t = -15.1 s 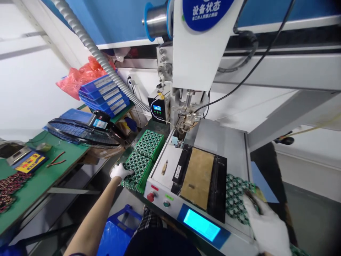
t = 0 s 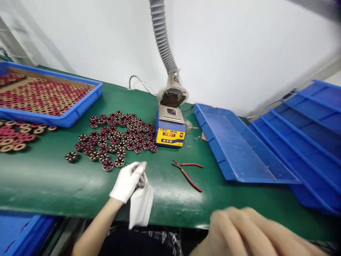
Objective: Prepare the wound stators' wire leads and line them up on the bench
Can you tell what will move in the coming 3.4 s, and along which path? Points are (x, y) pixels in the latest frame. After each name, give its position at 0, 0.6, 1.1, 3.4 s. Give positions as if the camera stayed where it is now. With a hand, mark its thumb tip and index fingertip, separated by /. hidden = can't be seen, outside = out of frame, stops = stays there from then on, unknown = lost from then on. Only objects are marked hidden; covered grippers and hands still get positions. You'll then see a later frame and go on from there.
white work glove: (141, 201) (143, 175) (152, 173) (182, 175)
left hand: (144, 165)/(145, 173) (132, 156)/(136, 159) (135, 155)/(134, 153) (179, 206)/(177, 209)
right hand: (263, 249)/outside (145, 193)/(144, 188) (169, 174)/(167, 175) (185, 156)/(184, 145)

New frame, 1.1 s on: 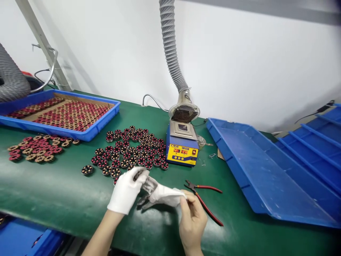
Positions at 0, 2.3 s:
white work glove: (163, 195) (197, 201)
left hand: (146, 173)/(145, 170) (195, 242)/(193, 245)
right hand: (182, 198)/(180, 199) (200, 178)/(198, 165)

